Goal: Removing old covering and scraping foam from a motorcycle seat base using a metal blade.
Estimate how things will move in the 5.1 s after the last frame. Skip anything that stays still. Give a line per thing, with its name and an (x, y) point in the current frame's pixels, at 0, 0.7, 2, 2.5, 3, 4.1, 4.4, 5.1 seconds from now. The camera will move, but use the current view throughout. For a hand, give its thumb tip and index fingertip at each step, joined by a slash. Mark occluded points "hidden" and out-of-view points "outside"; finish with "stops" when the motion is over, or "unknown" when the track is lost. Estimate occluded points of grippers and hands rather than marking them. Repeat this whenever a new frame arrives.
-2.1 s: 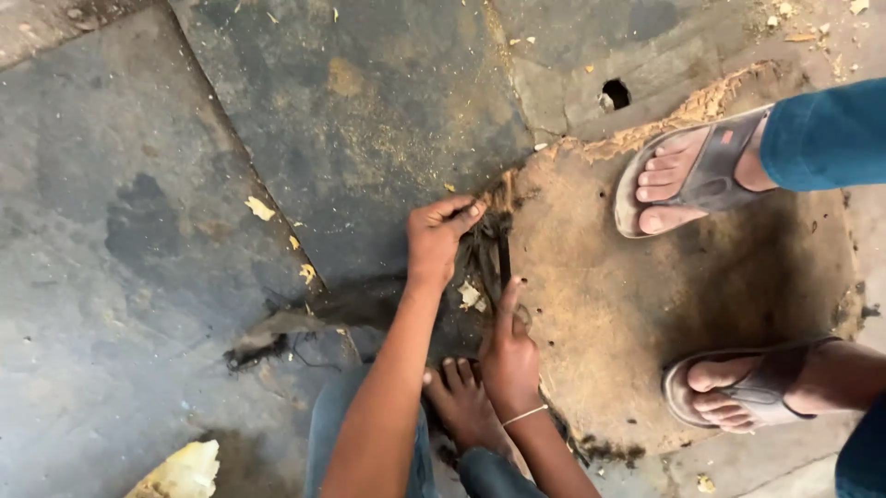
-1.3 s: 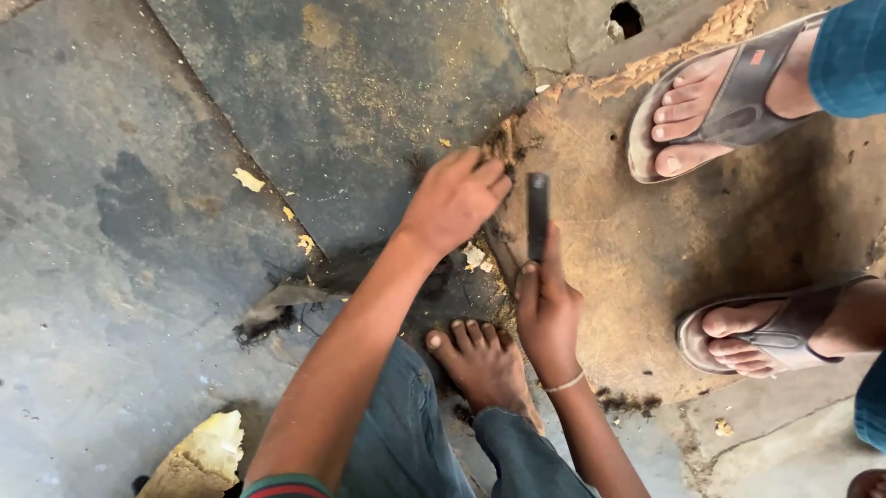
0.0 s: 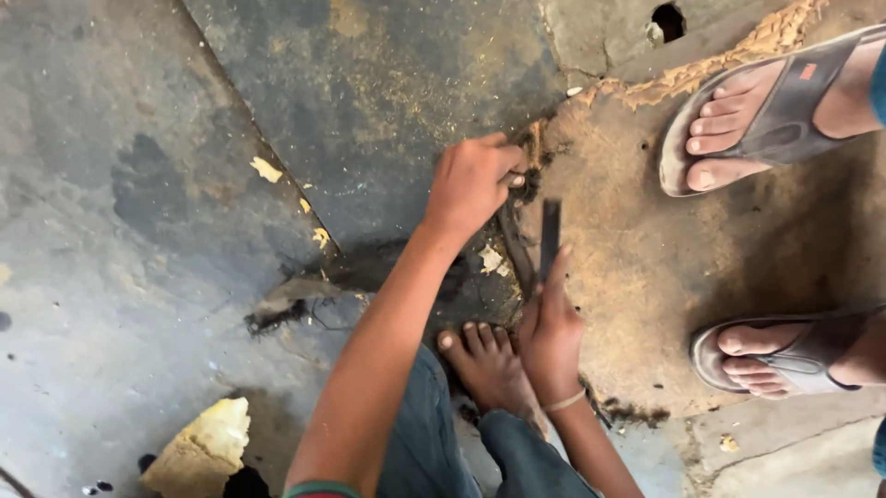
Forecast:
flat metal blade: (550, 246) (529, 178) (516, 197) (522, 183) (527, 186) (520, 207) (520, 243) (514, 216)
dark frayed strip of seat covering: (377, 267) (368, 265) (369, 276) (379, 273) (380, 286) (381, 285) (377, 278) (375, 279)
left hand: (501, 176)/(519, 164) (505, 177)/(509, 166) (510, 180)/(506, 168) (510, 182)/(506, 167) (504, 175)/(497, 162) (500, 176)/(493, 166) stops
right hand: (532, 299)/(562, 252) (511, 262)/(536, 203) (513, 272)/(536, 217) (517, 276)/(543, 219) (512, 277)/(534, 221) (504, 278)/(533, 225) (516, 314)/(538, 259) (503, 291)/(526, 236)

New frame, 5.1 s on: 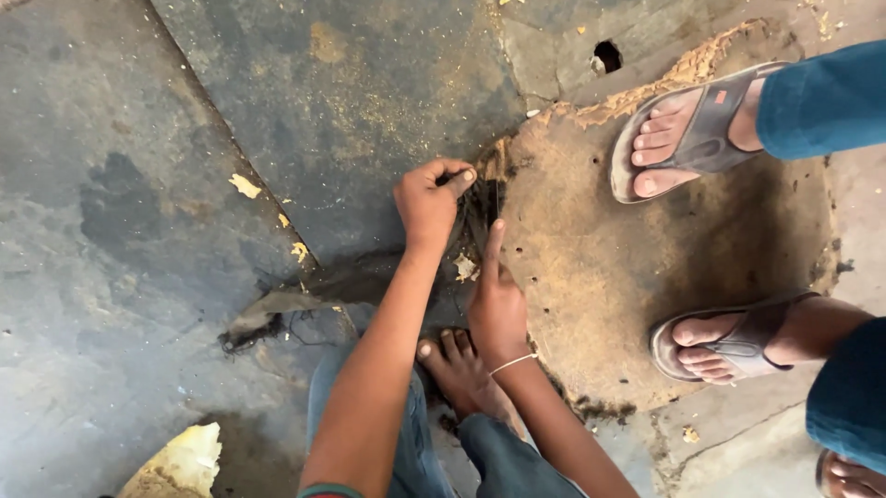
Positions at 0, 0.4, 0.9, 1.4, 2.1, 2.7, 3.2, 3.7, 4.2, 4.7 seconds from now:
flat metal blade: (493, 210) (512, 217) (488, 279) (491, 204) (545, 230) (510, 199) (510, 207) (507, 247) (494, 204) (485, 202)
dark frayed strip of seat covering: (363, 279) (355, 276) (358, 281) (364, 276) (362, 255) (381, 243) (377, 246) (365, 244) (357, 240) (348, 242)
left hand: (470, 176)/(467, 168) (470, 175)/(465, 168) (467, 172)/(461, 165) (468, 173)/(463, 166) (487, 194)/(497, 179) (479, 188)/(499, 171) (488, 178)/(495, 164) (486, 172)/(482, 159) (477, 170)/(474, 156) (468, 164)/(464, 153)
right hand: (487, 284)/(506, 228) (502, 285)/(522, 235) (482, 339)/(507, 285) (485, 290)/(505, 233) (537, 273)/(564, 229) (501, 266)/(528, 211) (496, 269)/(522, 215) (504, 294)/(527, 246) (489, 262)/(509, 207) (486, 263)/(505, 204)

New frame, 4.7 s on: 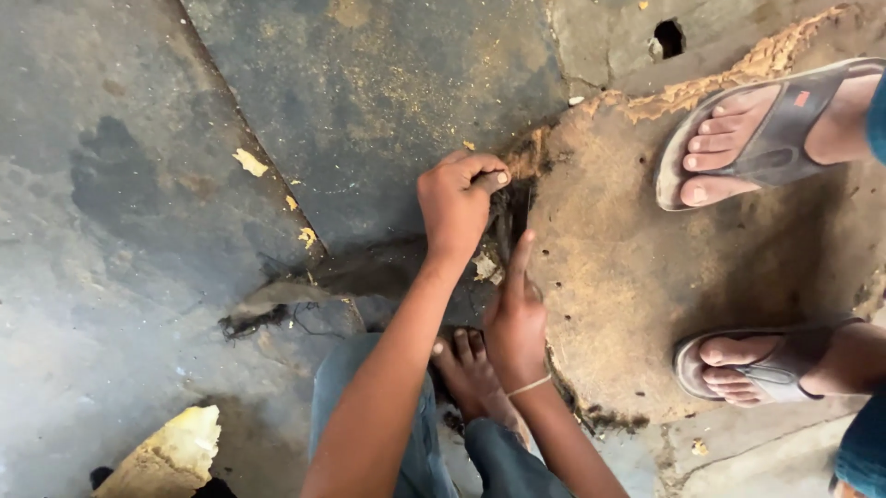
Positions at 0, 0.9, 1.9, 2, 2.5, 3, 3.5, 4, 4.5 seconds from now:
flat metal blade: (519, 221) (538, 242) (511, 252) (516, 252) (593, 221) (648, 189) (656, 198) (684, 223) (560, 293)
dark frayed strip of seat covering: (374, 271) (376, 276) (384, 266) (382, 264) (388, 266) (388, 266) (388, 266) (388, 266) (392, 280)
left hand: (508, 182)/(505, 169) (499, 180)/(493, 172) (494, 173)/(490, 166) (497, 174)/(492, 169) (474, 222)/(467, 199) (567, 444)/(549, 378) (545, 407)/(545, 344) (466, 332)/(472, 309) (500, 228)/(529, 198)
right hand: (511, 284)/(542, 229) (519, 289)/(553, 243) (509, 315)/(529, 256) (509, 318)/(535, 260) (676, 257)/(621, 192) (735, 262)/(669, 192) (745, 279)/(670, 217) (650, 277)/(663, 246) (546, 311)/(556, 295)

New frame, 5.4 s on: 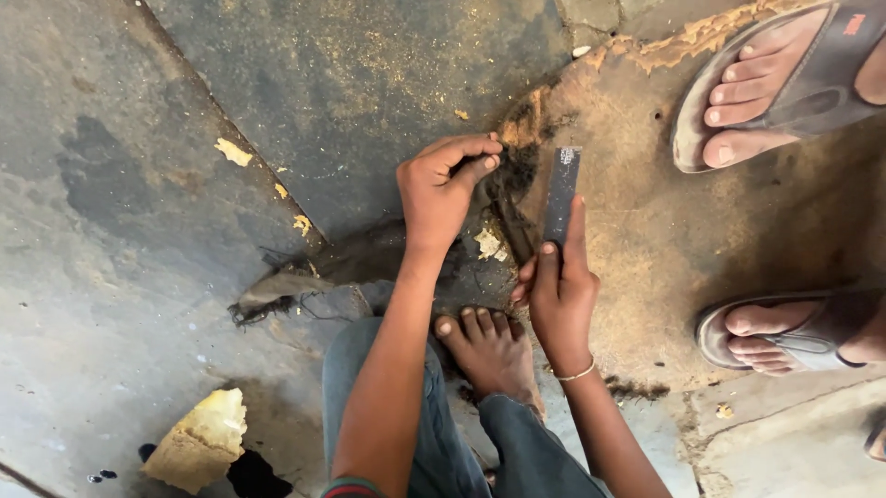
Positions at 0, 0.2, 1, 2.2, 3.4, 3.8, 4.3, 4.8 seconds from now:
flat metal blade: (558, 214) (542, 197) (535, 208) (670, 257) (559, 198) (536, 235) (589, 227) (547, 218)
dark frayed strip of seat covering: (371, 255) (372, 255) (371, 257) (395, 277) stops
left hand: (492, 159)/(493, 140) (494, 159)/(495, 140) (496, 160)/(497, 141) (283, 338)/(226, 332) (257, 294)/(201, 279) (260, 288)/(203, 271) (264, 283)/(208, 268) (260, 277)/(202, 261)
right hand: (544, 246)/(578, 197) (530, 238)/(562, 186) (525, 244)/(561, 195) (695, 312)/(680, 242) (519, 254)/(564, 224) (514, 257)/(558, 229) (552, 262)/(598, 237) (525, 252)/(566, 222)

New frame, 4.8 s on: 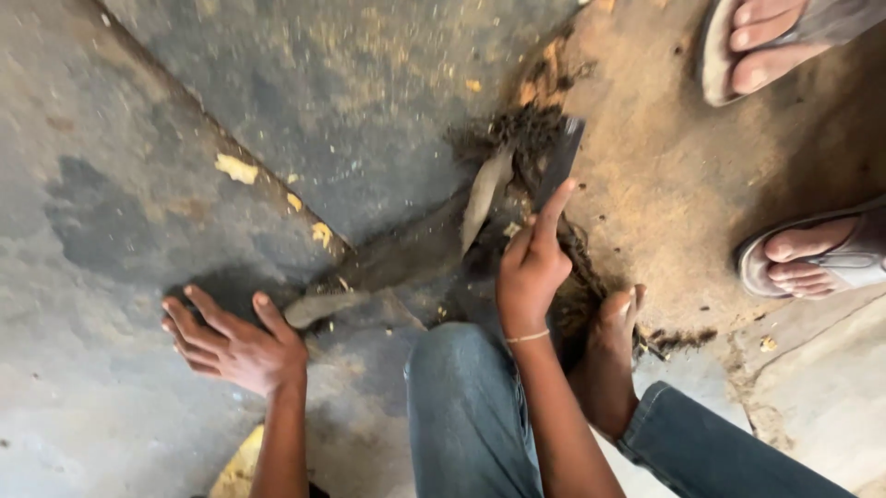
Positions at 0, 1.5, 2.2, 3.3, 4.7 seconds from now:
flat metal blade: (556, 172) (579, 136) (559, 163) (571, 142) (559, 152)
left hand: (255, 296)/(186, 291) (266, 300)/(199, 294) (263, 288)/(196, 281) stops
right hand: (538, 214)/(579, 171) (545, 198)/(590, 157) (538, 203)/(580, 162) (544, 191)/(584, 150) (540, 202)/(581, 159)

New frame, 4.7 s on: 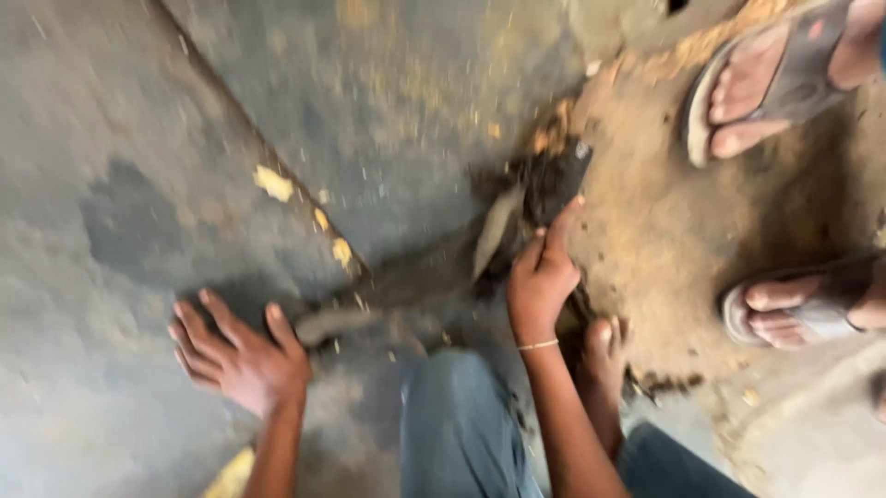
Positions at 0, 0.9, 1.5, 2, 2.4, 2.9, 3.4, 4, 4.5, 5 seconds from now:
flat metal blade: (568, 185) (578, 192) (604, 144) (579, 151) (587, 123) (579, 154) (585, 143) (605, 166) (829, 12) (672, 166)
dark frayed strip of seat covering: (419, 279) (419, 279) (419, 279) (419, 279) (419, 279) (419, 279) (419, 279) (419, 279) (419, 279) (477, 256)
left hand: (269, 295)/(202, 284) (266, 293)/(200, 285) (285, 276)/(216, 269) (283, 264)/(212, 258) (280, 262)/(209, 251) (272, 260)/(198, 246) (272, 262)/(197, 251) (279, 270)/(210, 261) (263, 276)/(206, 279) (574, 121)/(570, 105)
right hand: (547, 232)/(588, 193) (554, 230)/(601, 191) (569, 191)/(626, 144) (557, 188)/(606, 144) (553, 183)/(605, 139) (558, 191)/(596, 149) (555, 179)/(604, 134) (578, 209)/(618, 168) outside (670, 210)/(663, 205)

